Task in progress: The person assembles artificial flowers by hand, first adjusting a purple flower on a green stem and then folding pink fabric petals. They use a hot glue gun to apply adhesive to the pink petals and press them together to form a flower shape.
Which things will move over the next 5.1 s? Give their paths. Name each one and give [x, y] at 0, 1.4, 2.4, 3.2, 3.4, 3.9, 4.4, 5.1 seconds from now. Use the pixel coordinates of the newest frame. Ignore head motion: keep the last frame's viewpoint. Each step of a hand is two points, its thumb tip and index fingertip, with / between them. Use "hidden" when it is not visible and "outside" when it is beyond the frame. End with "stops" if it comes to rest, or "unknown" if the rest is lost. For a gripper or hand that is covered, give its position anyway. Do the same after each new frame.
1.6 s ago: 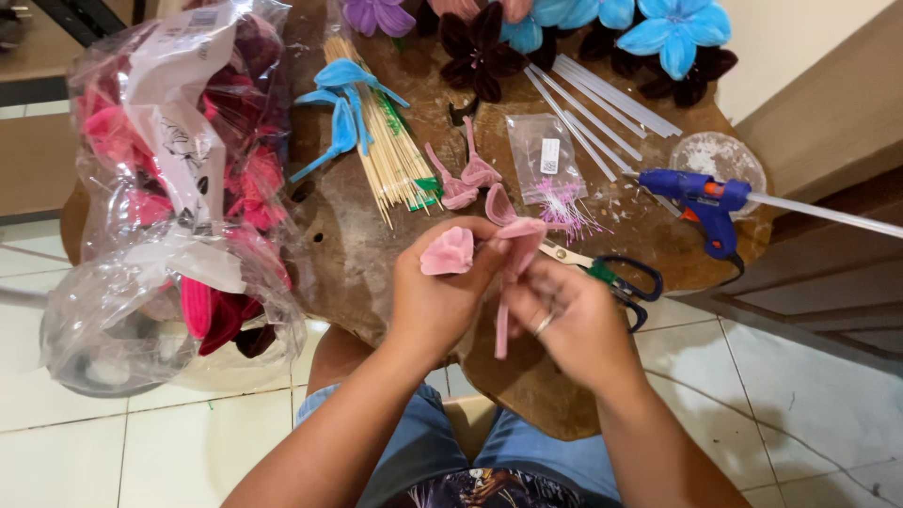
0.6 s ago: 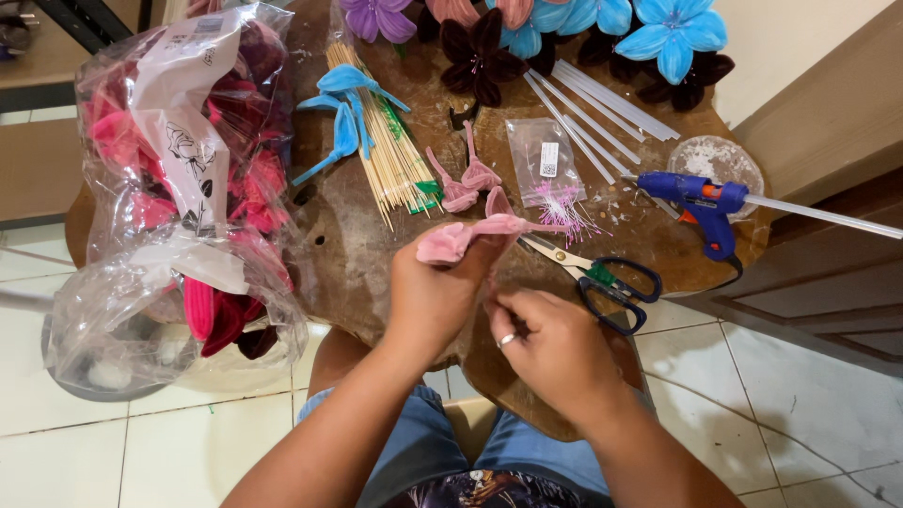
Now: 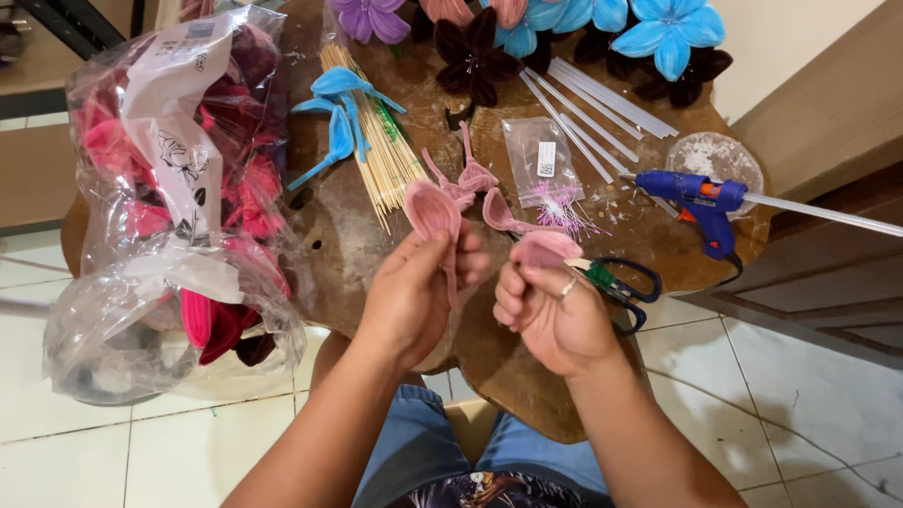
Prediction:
pink fuzzy petal: [435, 219] [468, 233] [497, 249] [503, 251] [505, 253] [505, 256] [500, 266] [496, 264]
pink fuzzy petal: [545, 251] [511, 335] [548, 263] [557, 259] [556, 258] [559, 265] [555, 268] [550, 270]
left hand: [449, 233]/[469, 226] [474, 244]/[492, 233] [504, 265]/[491, 256] [513, 282]/[508, 260] [507, 283]/[505, 272] [516, 281]/[521, 281] [512, 290]/[513, 295] [504, 295]/[518, 295]
right hand: [527, 265]/[514, 258] [475, 323]/[490, 333] [514, 284]/[518, 263] [514, 268]/[527, 263] [514, 266]/[529, 257] [519, 267]/[530, 260] [512, 274]/[522, 264] [515, 270]/[521, 278]

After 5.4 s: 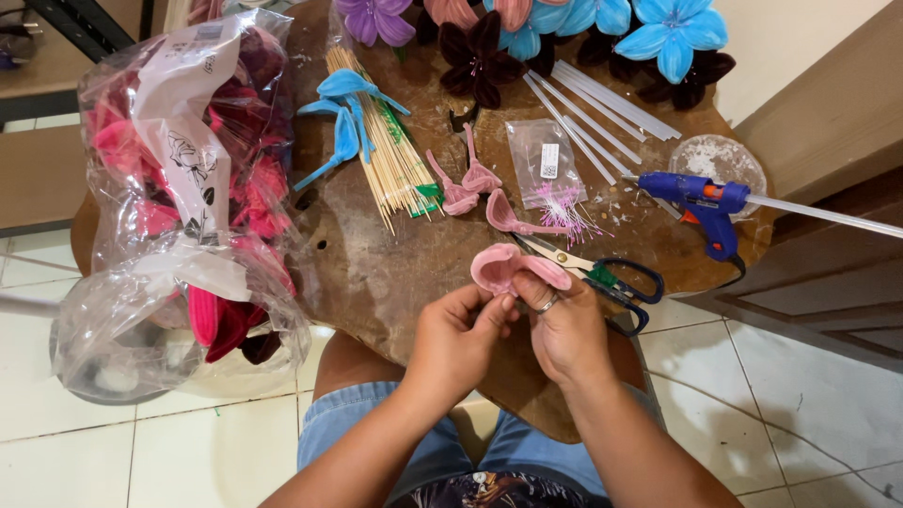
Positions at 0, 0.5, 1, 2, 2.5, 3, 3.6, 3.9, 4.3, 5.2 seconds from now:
pink fuzzy petal: [495, 270] [508, 278] [510, 286] [517, 292] [519, 289] [519, 285] [518, 288] [508, 292] [509, 295] [494, 271]
pink fuzzy petal: [545, 271] [559, 272] [563, 284] [573, 296] [574, 291] [579, 288] hidden hidden hidden [542, 272]
left hand: [507, 297]/[512, 305] [529, 310]/[531, 332] [533, 317]/[533, 341] [540, 320]/[540, 347] [539, 316]/[539, 343] [534, 314]/[530, 341] [534, 314]/[533, 347] [530, 315]/[531, 348] [530, 318]/[528, 349] [513, 297]/[519, 321]
right hand: [511, 275]/[519, 273] [529, 269]/[522, 253] [524, 289]/[523, 268] [519, 298]/[519, 268] [533, 287]/[526, 266] [534, 277]/[538, 254] [551, 273]/[532, 275] [538, 285]/[518, 290] [510, 282]/[519, 286] [514, 314]/[520, 228]

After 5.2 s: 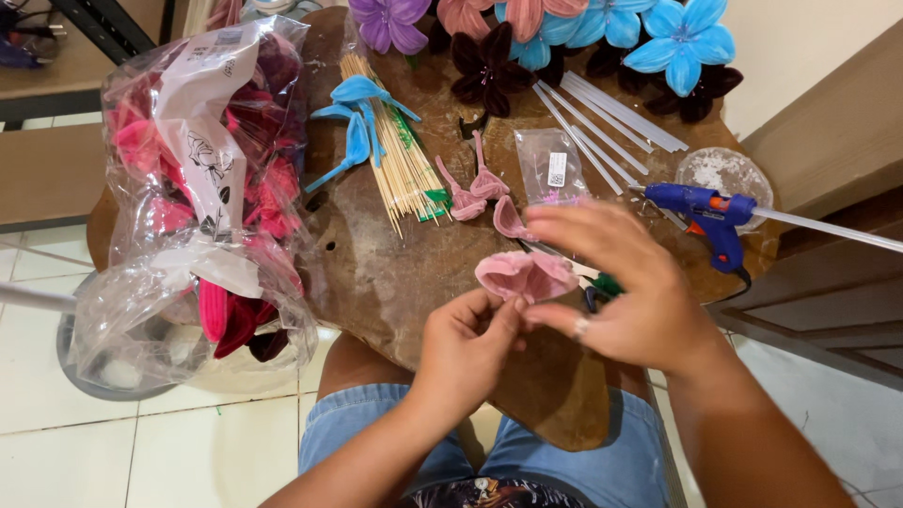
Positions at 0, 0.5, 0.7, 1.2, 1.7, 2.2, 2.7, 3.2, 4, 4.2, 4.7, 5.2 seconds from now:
pink fuzzy petal: [502, 275] [499, 272] [501, 268] [512, 273] [514, 277] [509, 276] [507, 279] [441, 263] [416, 278] [418, 277] [385, 285] [459, 266]
pink fuzzy petal: [550, 275] [559, 267] [565, 270] [569, 269] [571, 276] [569, 275] [563, 275] [531, 292] [506, 259] stops
blue hot glue gun: [703, 210] [703, 210] [703, 210] [703, 210] [703, 210] [703, 210] [703, 210] [703, 210] [703, 207] [704, 208] [774, 205] [786, 324]
left hand: [520, 301]/[525, 324] [521, 299]/[527, 312] [522, 294]/[530, 308] [529, 302]/[537, 313] [535, 309]/[540, 316] [531, 302]/[541, 309] [533, 304]/[539, 314] [456, 287]/[459, 286] [434, 303]/[434, 292] [434, 301]/[435, 294] [413, 302]/[402, 287] [460, 276]/[476, 273]
right hand: [522, 317]/[530, 232] [552, 270]/[546, 255] [555, 270]/[560, 257] [548, 269]/[553, 247] [545, 276]/[556, 254] [538, 271]/[554, 244] [534, 275]/[549, 246] [519, 290]/[524, 270] [722, 263]/[738, 233] [723, 260]/[738, 237] [753, 238]/[770, 228] [742, 363]/[751, 298]

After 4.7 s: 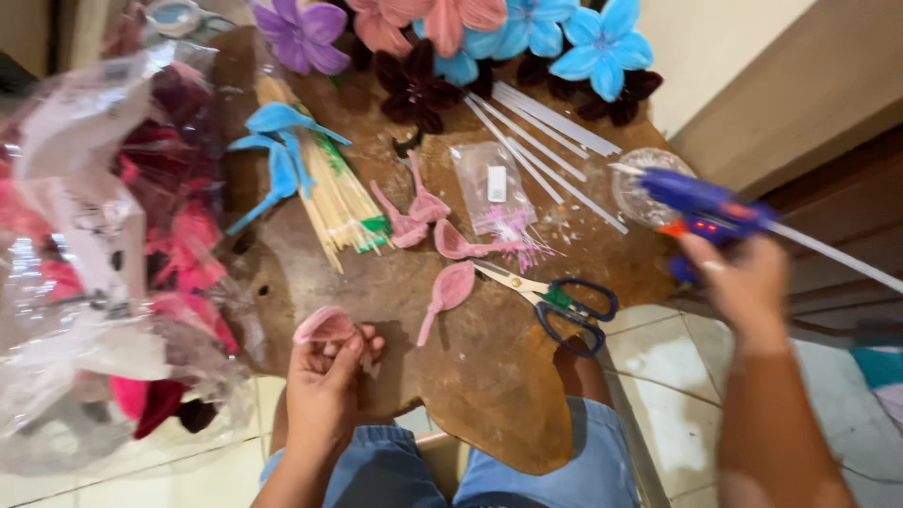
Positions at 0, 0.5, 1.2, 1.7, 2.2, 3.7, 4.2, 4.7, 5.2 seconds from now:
pink fuzzy petal: [326, 326] [394, 311] [419, 305] [430, 299] [426, 300] [352, 312] [348, 312] [337, 309] [435, 294]
blue hot glue gun: [701, 207] [720, 347] [624, 388] [623, 387] [622, 396] [701, 317] [692, 320] [678, 337] [671, 345]
left hand: [358, 340]/[346, 325] [397, 321]/[413, 316] [418, 323]/[428, 315] [430, 317]/[439, 299] [428, 318]/[438, 308] [354, 318]/[360, 320] [350, 320]/[356, 320] [342, 317]/[345, 322] [434, 313]/[444, 303]
right hand: [686, 237]/[701, 226] [685, 380]/[687, 310] [612, 406]/[600, 324] [615, 410]/[605, 335] [608, 409]/[600, 399] [704, 342]/[686, 369] [665, 359]/[648, 350] [633, 370]/[654, 396] [622, 367]/[600, 327]

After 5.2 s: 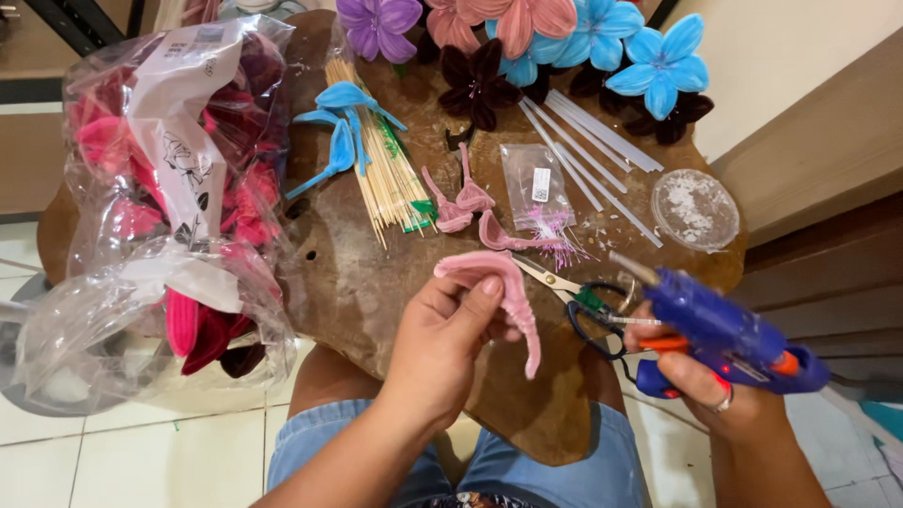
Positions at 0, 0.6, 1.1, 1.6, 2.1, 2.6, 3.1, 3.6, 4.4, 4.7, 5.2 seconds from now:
pink fuzzy petal: [497, 270] [519, 274] [528, 274] [529, 274] [525, 272] [515, 270] [508, 274] [501, 277] [495, 273] stops
blue hot glue gun: [729, 334] [740, 350] [714, 355] [702, 352] [691, 352] [669, 357] [673, 364] [678, 374] [680, 373] [674, 369] [684, 373]
left hand: [495, 286]/[503, 279] [519, 292]/[528, 281] [526, 286]/[539, 282] [527, 288]/[540, 281] [525, 286]/[535, 281] [515, 279]/[529, 278] [510, 275]/[531, 287] [506, 279]/[521, 290] [499, 277]/[509, 281] stops
right hand: [665, 361]/[646, 323] [662, 364]/[655, 350] [647, 366]/[647, 377] [639, 368]/[633, 352] [630, 370]/[626, 340] [616, 369]/[616, 344] [616, 396]/[626, 339] [619, 388]/[656, 279] [624, 382]/[667, 335] [621, 390]/[653, 328] [627, 385]/[684, 354]

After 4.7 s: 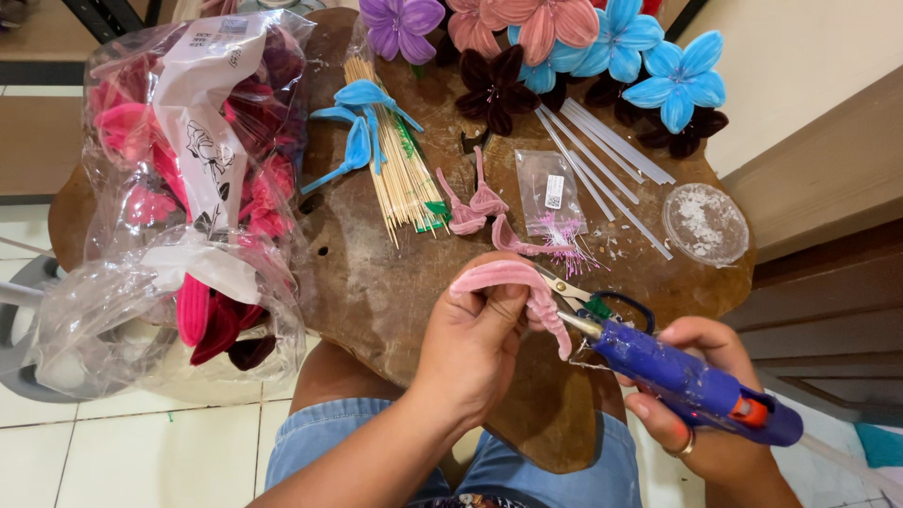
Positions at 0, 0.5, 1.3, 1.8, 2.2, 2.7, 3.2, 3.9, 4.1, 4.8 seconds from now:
blue hot glue gun: [689, 381] [699, 386] [697, 382] [693, 383] [697, 386] stops
right hand: [634, 399]/[669, 339] [642, 394]/[699, 366] [642, 393]/[696, 369] [633, 393]/[682, 348] [641, 393]/[699, 354] [647, 389]/[706, 366] [641, 391]/[699, 364] [648, 396]/[693, 358] [647, 399]/[679, 350] [644, 395]/[708, 362]

